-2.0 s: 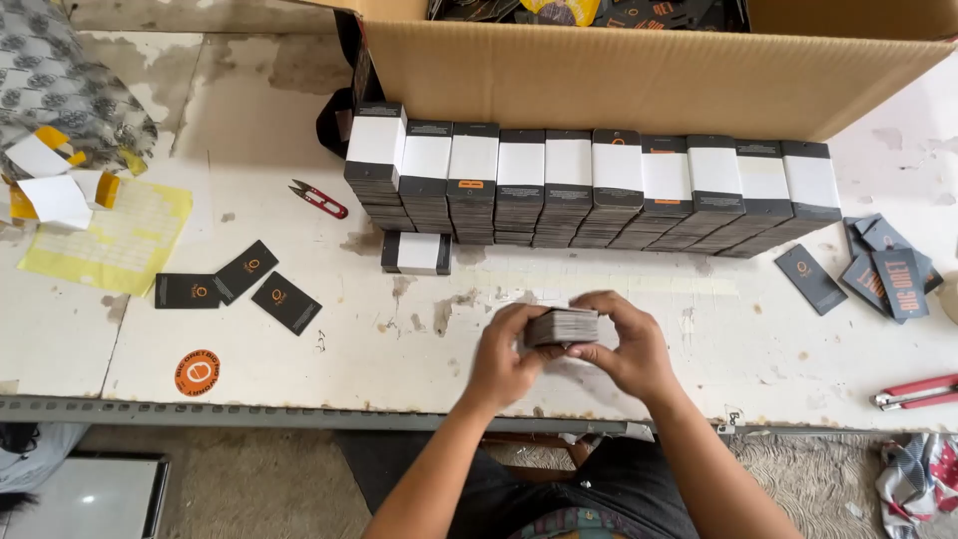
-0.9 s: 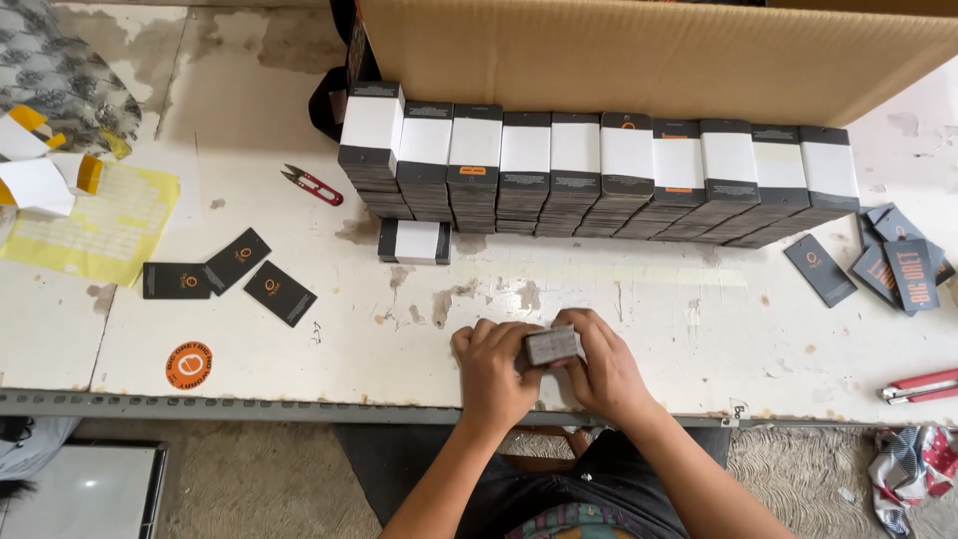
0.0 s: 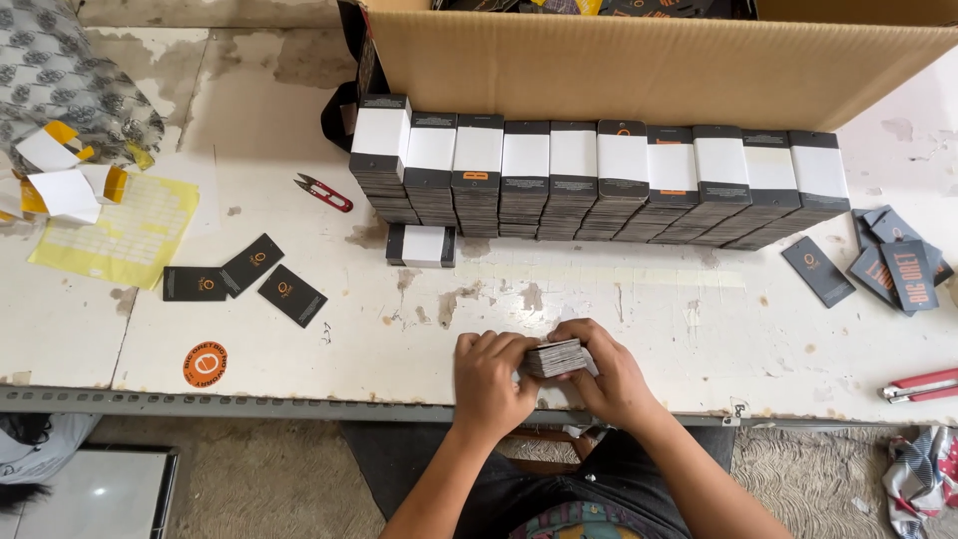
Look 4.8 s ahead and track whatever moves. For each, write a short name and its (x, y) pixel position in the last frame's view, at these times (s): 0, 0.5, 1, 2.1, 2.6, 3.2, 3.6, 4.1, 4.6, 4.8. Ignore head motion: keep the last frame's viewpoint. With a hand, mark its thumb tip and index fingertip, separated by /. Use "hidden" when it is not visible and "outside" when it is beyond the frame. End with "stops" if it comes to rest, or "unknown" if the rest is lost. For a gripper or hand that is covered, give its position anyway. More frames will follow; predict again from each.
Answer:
stack of black tags: (555, 359) (560, 383) (569, 367) (571, 351) (578, 355) (584, 357) (579, 356) (562, 354) stops
left hand: (526, 365)/(538, 348) (534, 379)/(533, 371) (556, 385)/(549, 356) (565, 363)/(550, 339) (547, 362)/(554, 345) (573, 375)/(572, 345) (572, 372)/(571, 340) (564, 368)/(557, 338) stops
right hand: (554, 369)/(560, 337) (566, 390)/(570, 356) (579, 381)/(587, 348) (578, 362)/(596, 336) (574, 370)/(596, 343) (669, 364)/(691, 321) outside outside outside outside

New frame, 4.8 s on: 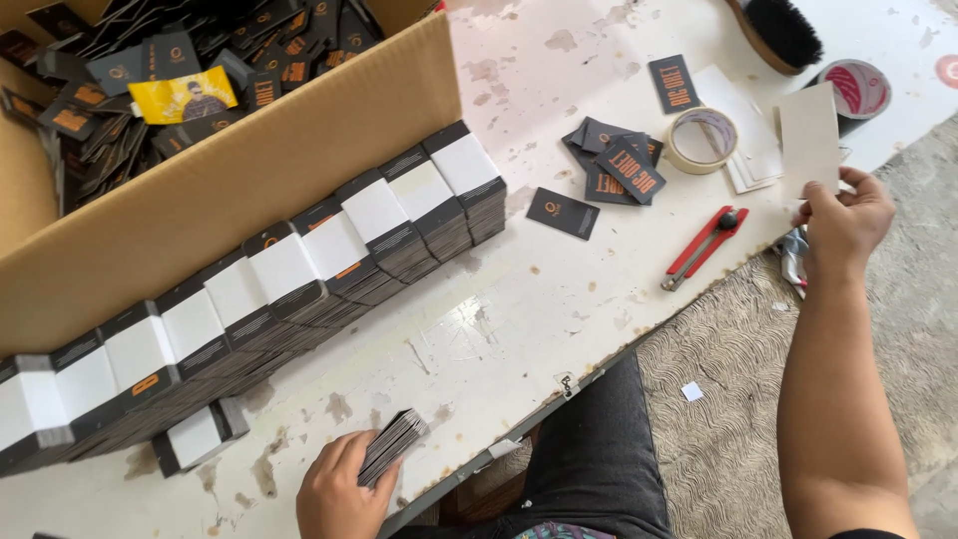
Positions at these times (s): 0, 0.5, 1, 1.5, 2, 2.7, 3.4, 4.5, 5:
stack of black tags: (389, 448) (379, 442) (387, 447) (384, 437) (367, 454) (375, 463) (401, 448) stops
white paper band with yellow underside: (808, 141) (792, 161) (527, 330) (391, 465) (382, 495) (391, 494) (403, 481) (396, 458) (388, 454)
left hand: (396, 460)/(375, 435) (385, 459)/(365, 439) (398, 458)/(372, 438) (385, 448)/(331, 422) (359, 471)/(324, 444) (358, 475)/(337, 442) (383, 476)/(373, 437) (387, 481)/(377, 436) (388, 469)/(371, 447)
right hand: (811, 185)/(831, 175) (789, 216)/(802, 221) (563, 368)/(575, 366) (440, 484)/(453, 486) (418, 499)/(417, 475) (398, 461)/(413, 484) (409, 467)/(432, 473) (416, 458)/(460, 456) (422, 445)/(447, 449)

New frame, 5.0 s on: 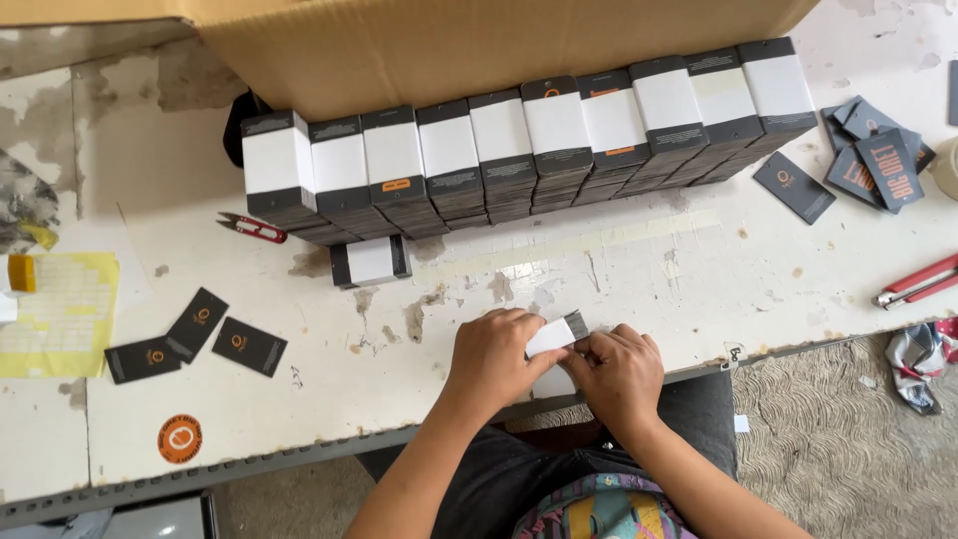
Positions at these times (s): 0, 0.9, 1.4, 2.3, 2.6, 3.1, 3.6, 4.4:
stack of black tags: (554, 337) (576, 351) (599, 407) (601, 498) outside (581, 495) (566, 462) (569, 431)
white paper band with yellow underside: (551, 343) (593, 369) (598, 423) (618, 448) outside (575, 532) (565, 484) (585, 449)
left hand: (558, 354)/(540, 329) (573, 365)/(564, 357) (585, 431)/(573, 437) (574, 506)/(624, 485) (585, 515)/(615, 501) (552, 469)/(565, 441) (556, 459)/(591, 451) (578, 462)/(584, 416)
right hand: (562, 351)/(585, 363) (634, 395)/(619, 344) (633, 396)/(631, 399) (648, 535)/(637, 443) outside/(562, 534) outside/(547, 495) (581, 497)/(550, 406) (603, 427)/(614, 423)

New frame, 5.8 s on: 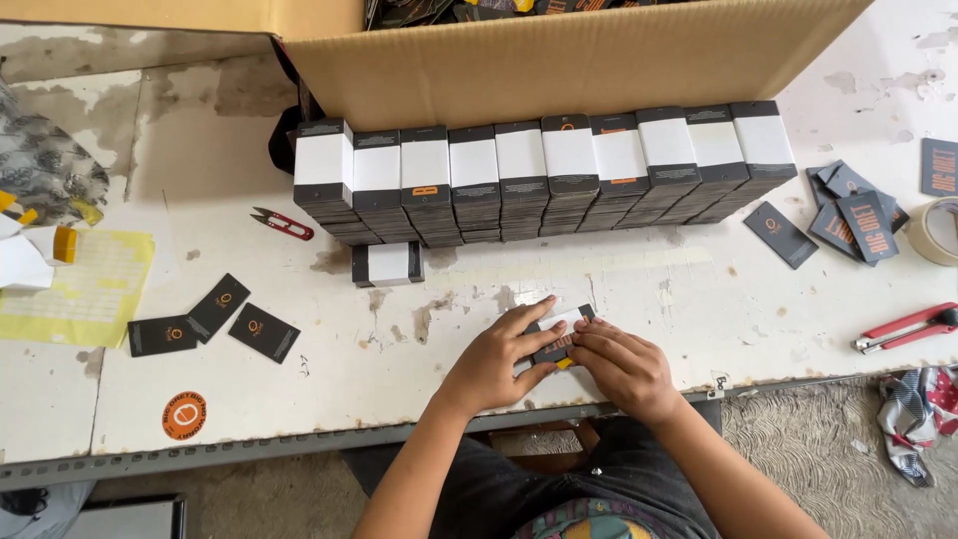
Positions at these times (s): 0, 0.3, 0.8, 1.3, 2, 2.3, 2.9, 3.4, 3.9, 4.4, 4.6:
left hand: (556, 368)/(562, 335) (558, 366)/(565, 334) (565, 367)/(565, 340) (543, 350)/(541, 313) (573, 355)/(561, 320) (570, 348)/(560, 321) (580, 370)/(557, 316) (569, 372)/(554, 324) (567, 376)/(553, 319) (560, 349)/(547, 310) (545, 326)/(547, 310)
right hand: (575, 352)/(570, 355) (570, 341)/(572, 348) (567, 344)/(577, 312) (563, 341)/(562, 322) (565, 348)/(559, 326) (568, 350)/(562, 328) (571, 341)/(563, 334) (565, 357)/(558, 340) (576, 376)/(583, 372) (586, 360)/(591, 351) (570, 366)/(573, 356)

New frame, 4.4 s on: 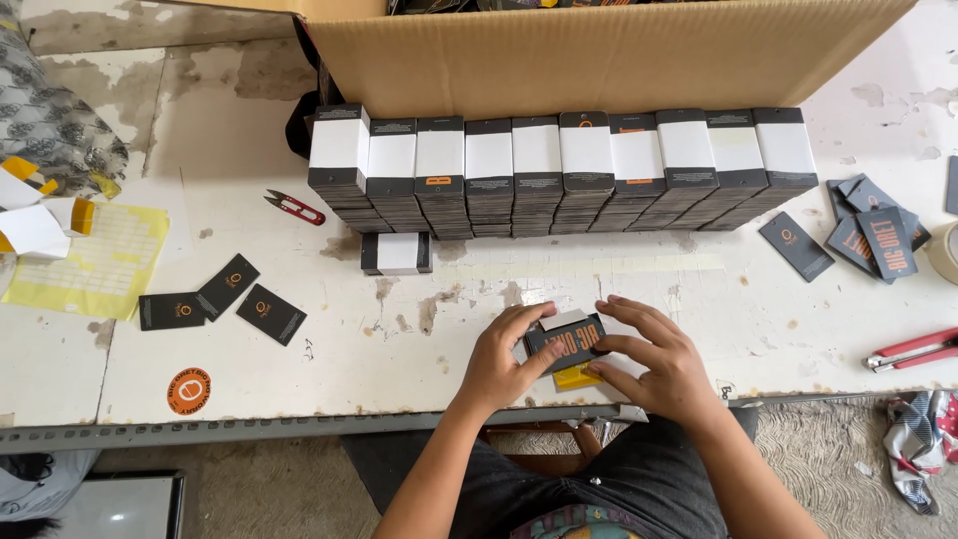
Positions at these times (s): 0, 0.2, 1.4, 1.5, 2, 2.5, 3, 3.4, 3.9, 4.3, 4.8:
white paper band with yellow underside: (564, 320) (564, 317) (576, 375) (576, 375) (576, 375) (576, 375) (576, 375) (576, 375) (576, 375) (574, 377) (574, 368)
left hand: (565, 347)/(554, 307) (550, 323)/(554, 307) (556, 390)/(535, 319) (551, 391)/(541, 320) (563, 385)/(547, 323) (564, 385)/(544, 317) (559, 375)/(541, 324) (555, 373)/(539, 327) (546, 340)/(523, 292) (574, 349)/(546, 289) (570, 353)/(554, 323)
right hand: (590, 360)/(595, 351) (574, 365)/(578, 355) (602, 365)/(613, 322) (607, 364)/(610, 320) (592, 377)/(588, 318) (585, 377)/(578, 313) (584, 370)/(581, 316) (582, 370)/(580, 318) (596, 408)/(597, 360) (589, 386)/(595, 385) (586, 360)/(587, 368)

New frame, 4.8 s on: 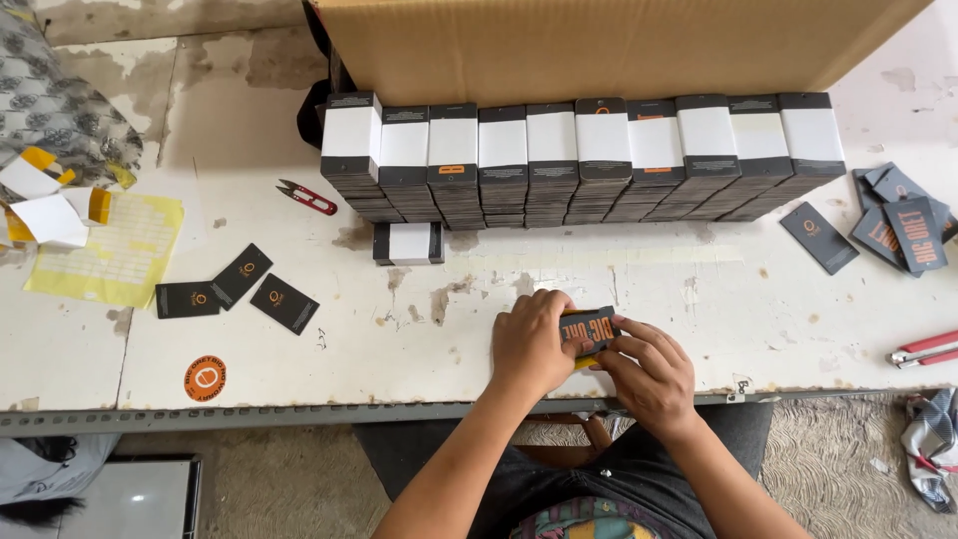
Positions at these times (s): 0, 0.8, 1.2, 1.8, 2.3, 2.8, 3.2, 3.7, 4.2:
white paper band with yellow underside: (587, 361) (591, 353) (585, 353) (579, 346) (581, 345) (583, 340) (584, 342) (584, 341) (578, 324)
left hand: (583, 346)/(567, 316) (589, 323)/(569, 317) (580, 324)/(573, 324) (562, 318)/(577, 314) (567, 319)/(575, 316) (577, 330)/(579, 321) (596, 364)/(575, 336) (595, 360)/(577, 349) (590, 361)/(588, 340)
right hand: (599, 353)/(600, 361) (598, 344)/(596, 351) (600, 341)/(595, 345) (588, 338)/(594, 334) (590, 324)/(595, 310) (596, 319)/(584, 299) (598, 320)/(587, 307) (596, 323)/(582, 319) (596, 322)/(579, 317)

